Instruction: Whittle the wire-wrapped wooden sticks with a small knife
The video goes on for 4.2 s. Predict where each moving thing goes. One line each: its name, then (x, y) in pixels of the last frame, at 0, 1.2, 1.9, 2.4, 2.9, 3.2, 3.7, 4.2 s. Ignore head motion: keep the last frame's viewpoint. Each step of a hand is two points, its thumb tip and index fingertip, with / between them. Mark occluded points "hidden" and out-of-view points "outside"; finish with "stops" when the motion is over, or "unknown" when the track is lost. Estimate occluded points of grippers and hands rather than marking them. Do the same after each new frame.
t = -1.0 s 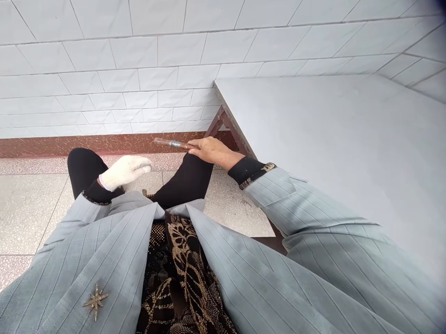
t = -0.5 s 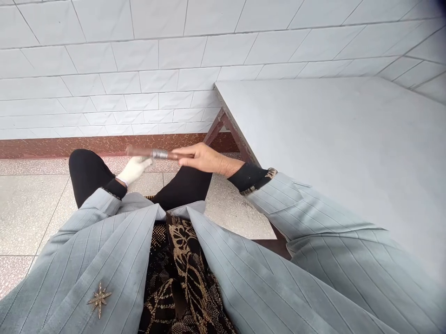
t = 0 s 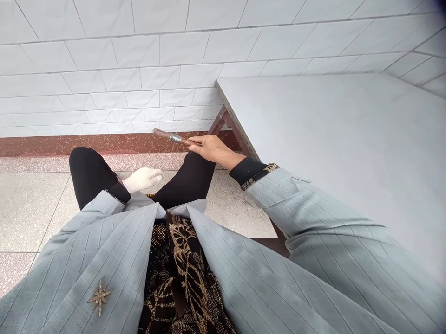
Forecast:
wire-wrapped wooden stick: (178, 138) (175, 140) (165, 172) (184, 124) (172, 171) (165, 181) (178, 134) (171, 166)
small coil of thin metal wire: (158, 177) hidden (150, 155) (150, 155) (149, 154) (150, 155) stops
left hand: (160, 176)/(160, 180) (159, 171)/(159, 175) (154, 157)/(156, 161) (160, 168)/(161, 172) (148, 154)/(153, 155) (149, 154)/(151, 157) (161, 170)/(161, 174) (153, 156)/(156, 157)
right hand: (190, 147)/(184, 143) (188, 148)/(183, 144) (182, 170)/(171, 167) (192, 137)/(189, 132) (187, 170)/(178, 169) (181, 180)/(169, 178) (190, 146)/(183, 141) (186, 168)/(178, 166)

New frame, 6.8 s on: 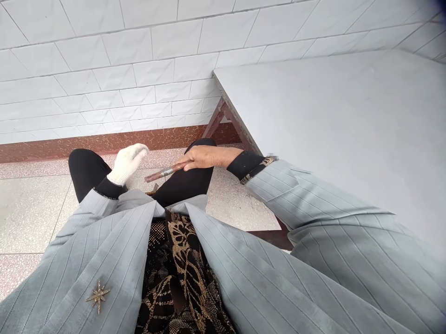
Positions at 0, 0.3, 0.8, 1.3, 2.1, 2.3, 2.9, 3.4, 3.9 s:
wire-wrapped wooden stick: (169, 172) (165, 136) (174, 150) (170, 176) (179, 126) (175, 132) (165, 178) (171, 134) (169, 165)
small coil of thin metal wire: (143, 151) (154, 164) hidden hidden hidden (147, 164) (140, 149) (144, 152) (149, 154)
left hand: (142, 151)/(148, 153) (157, 161)/(157, 166) (158, 167)/(159, 169) (157, 163)/(158, 166) (155, 169)/(157, 170) (149, 162)/(150, 161) (142, 151)/(146, 154) (156, 167)/(157, 172) (150, 155)/(153, 156)
right hand: (185, 170)/(175, 170) (179, 148)/(170, 142) (187, 154)/(181, 151) (186, 175)/(177, 174) (187, 137)/(183, 140) (190, 144)/(186, 145) (185, 177)/(174, 176) (186, 144)/(180, 136) (187, 165)/(177, 163)

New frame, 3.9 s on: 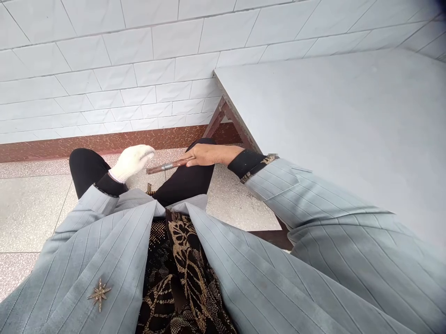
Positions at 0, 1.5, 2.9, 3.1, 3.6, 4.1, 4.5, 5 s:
wire-wrapped wooden stick: (169, 165) (165, 173) hidden (161, 148) (173, 140) (166, 173) (169, 128) (172, 147)
small coil of thin metal wire: (149, 154) (138, 146) (138, 147) (150, 162) (150, 157) (149, 151) (155, 164) hidden
left hand: (151, 154)/(154, 156) (139, 146)/(144, 149) (138, 147)/(143, 148) (153, 161)/(153, 165) (153, 164)/(154, 165) (151, 152)/(154, 156) (157, 163)/(159, 168) (162, 172)/(160, 174)

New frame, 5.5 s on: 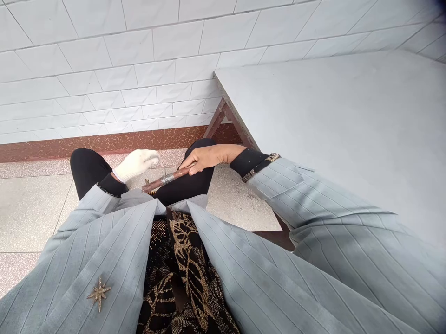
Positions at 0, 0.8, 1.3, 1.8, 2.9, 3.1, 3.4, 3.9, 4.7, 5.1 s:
wire-wrapped wooden stick: (173, 144) (174, 139) (170, 172) (161, 145) (165, 171) (161, 139) (161, 131) (150, 135) (149, 142) (151, 144)
small coil of thin metal wire: hidden hidden (151, 153) hidden (149, 141) (150, 151) (148, 159) (140, 160) (141, 165) (140, 167)
left hand: (157, 159)/(158, 162) (164, 173)/(163, 175) (154, 154)/(157, 156) (158, 166)/(159, 172) (149, 142)/(154, 146) (151, 152)/(154, 156) (152, 160)/(153, 165) (145, 161)/(148, 158) (146, 161)/(148, 164) (146, 166)/(145, 166)

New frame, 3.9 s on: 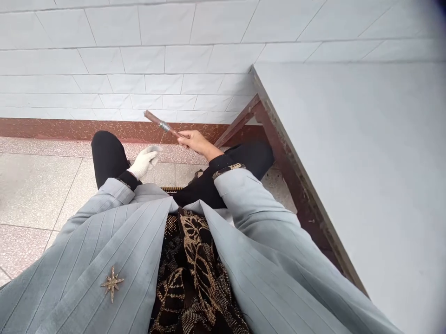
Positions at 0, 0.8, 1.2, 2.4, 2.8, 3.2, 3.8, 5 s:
wire-wrapped wooden stick: (166, 127) (164, 135) (166, 137) (165, 146) (169, 136) (166, 160) (173, 128) (179, 130)
left hand: (157, 153)/(161, 151) (159, 154)/(160, 157) (157, 158)/(156, 159) unknown
right hand: (176, 142)/(174, 140) (174, 146)/(172, 147) (175, 149)/(176, 149) (175, 158)/(169, 154) (178, 148)/(175, 147) (179, 164)/(174, 162) (178, 141)/(175, 136) (181, 143)/(180, 142)

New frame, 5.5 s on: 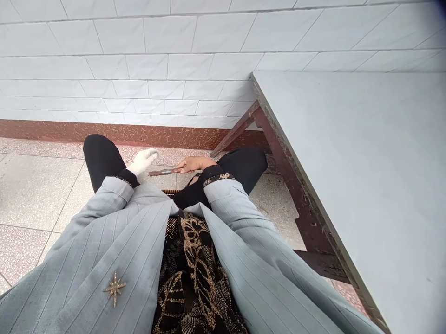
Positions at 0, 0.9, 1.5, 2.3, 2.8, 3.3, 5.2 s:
wire-wrapped wooden stick: (167, 172) (174, 141) (169, 153) (171, 156) (172, 137) (175, 130) hidden
right hand: (180, 175)/(176, 173) (182, 153)/(179, 149) (179, 163)/(172, 162) (182, 162)/(180, 162) (179, 152)/(173, 146) (185, 144)/(183, 137) unknown

